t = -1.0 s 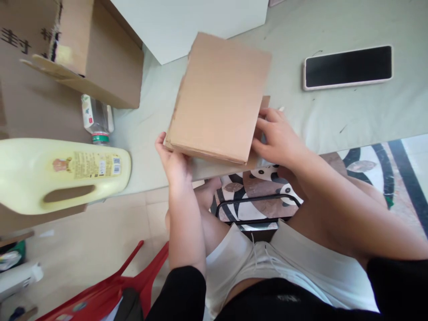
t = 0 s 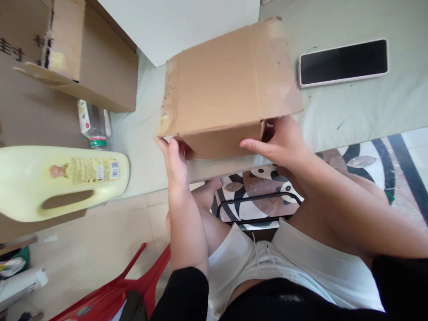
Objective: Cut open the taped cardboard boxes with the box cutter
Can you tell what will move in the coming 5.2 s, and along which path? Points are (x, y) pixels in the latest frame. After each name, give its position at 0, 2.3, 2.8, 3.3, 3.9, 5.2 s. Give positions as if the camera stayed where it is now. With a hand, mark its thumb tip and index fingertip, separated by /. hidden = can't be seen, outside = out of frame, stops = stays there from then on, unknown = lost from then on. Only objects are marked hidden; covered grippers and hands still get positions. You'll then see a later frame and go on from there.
worn brown cardboard box: (227, 89) (208, 124) (224, 144) (223, 123) (154, 93) hidden
right hand: (238, 140)/(248, 111) (291, 96)/(283, 112) (280, 108)/(256, 124) (267, 114)/(265, 82) (281, 90)/(265, 101) unknown

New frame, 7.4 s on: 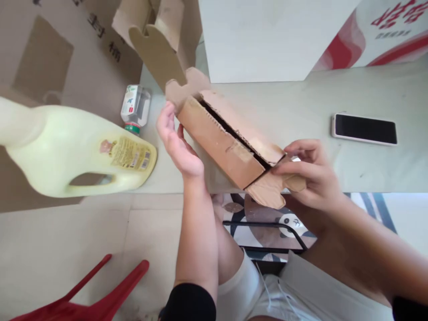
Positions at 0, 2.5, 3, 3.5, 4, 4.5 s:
narrow taped cardboard box with tabbed flaps: (227, 143) (332, 163) (313, 171) (331, 190) (317, 181) (303, 174)
left hand: (168, 133)/(169, 109) (347, 239)/(320, 215) (345, 217)/(319, 193) (335, 257)/(314, 236) (312, 207)/(317, 194) (295, 184)/(301, 164)
right hand: (279, 180)/(274, 176) (406, 170)/outside (387, 166)/(386, 155) outside/(401, 168) outside/(396, 167) outside/(376, 158)

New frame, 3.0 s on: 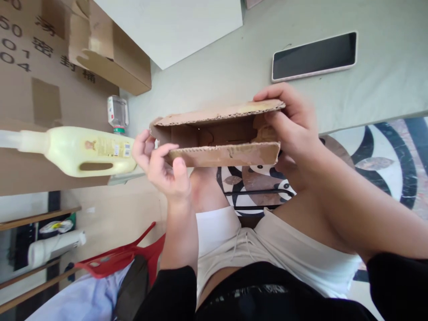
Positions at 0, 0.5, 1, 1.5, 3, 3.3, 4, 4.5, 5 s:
white box cutter: hidden hidden hidden hidden (237, 118) (237, 118) (262, 96) (256, 163) (244, 163)
narrow taped cardboard box with tabbed flaps: (217, 134) (224, 147) (221, 142) (220, 139) (184, 123) (184, 125) (205, 113) (211, 109) (211, 108)
left hand: (176, 164)/(179, 151) (170, 191)/(176, 181) (189, 163)/(170, 152) (186, 148)/(187, 131) (171, 154)/(168, 147) (188, 168)/(185, 147) (230, 158)/(215, 135) (239, 154)/(222, 138) (237, 154)/(224, 138)
right hand: (263, 111)/(254, 102) (256, 119)/(253, 112) (269, 109)/(250, 112) (265, 109)/(250, 107) (218, 170)/(201, 154) (226, 137)/(226, 132) (250, 135)/(256, 114) (252, 167)/(245, 168) (241, 169)/(245, 172)

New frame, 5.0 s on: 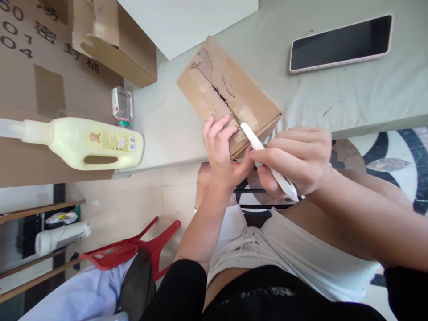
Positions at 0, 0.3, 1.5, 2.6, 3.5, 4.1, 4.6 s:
white box cutter: (266, 158) (287, 163) (326, 144) (326, 97) (346, 118) (359, 122) (300, 122)
left hand: (254, 149)/(241, 130) (257, 151)/(240, 131) (253, 146)/(237, 127) (254, 145)/(235, 126) (254, 148)/(236, 125) (246, 149)/(224, 122) (223, 145)/(197, 126)
right hand: (261, 164)/(265, 168) (280, 166)/(272, 170) (312, 144)/(293, 150) (284, 113)/(276, 107) (289, 130)/(273, 121) (290, 137)/(274, 123) unknown

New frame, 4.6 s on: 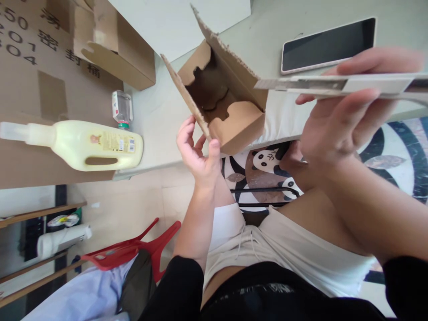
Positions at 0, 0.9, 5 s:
white box cutter: (288, 120) (261, 122) hidden
narrow taped cardboard box with tabbed flaps: (217, 94) (200, 113) (232, 153)
left hand: (216, 143)/(192, 126) (183, 150)/(174, 145) (168, 140)/(189, 140)

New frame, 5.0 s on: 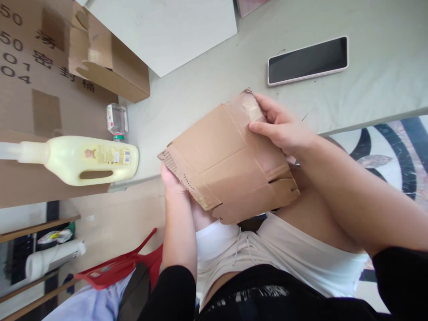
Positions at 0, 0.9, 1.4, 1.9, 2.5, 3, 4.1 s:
narrow taped cardboard box with tabbed flaps: (227, 160) (212, 53) outside outside outside hidden hidden
narrow brown cardboard box with tabbed flaps: (108, 59) (108, 59) (108, 59) (108, 59) (108, 59) (118, 81) (190, 124)
left hand: (163, 152)/(184, 150) (165, 110)/(174, 101) (165, 109)/(173, 105) (157, 111)/(165, 107) (137, 130)/(139, 127) (135, 129)/(137, 128) unknown
right hand: (246, 125)/(240, 98) (277, 90)/(284, 92) unknown

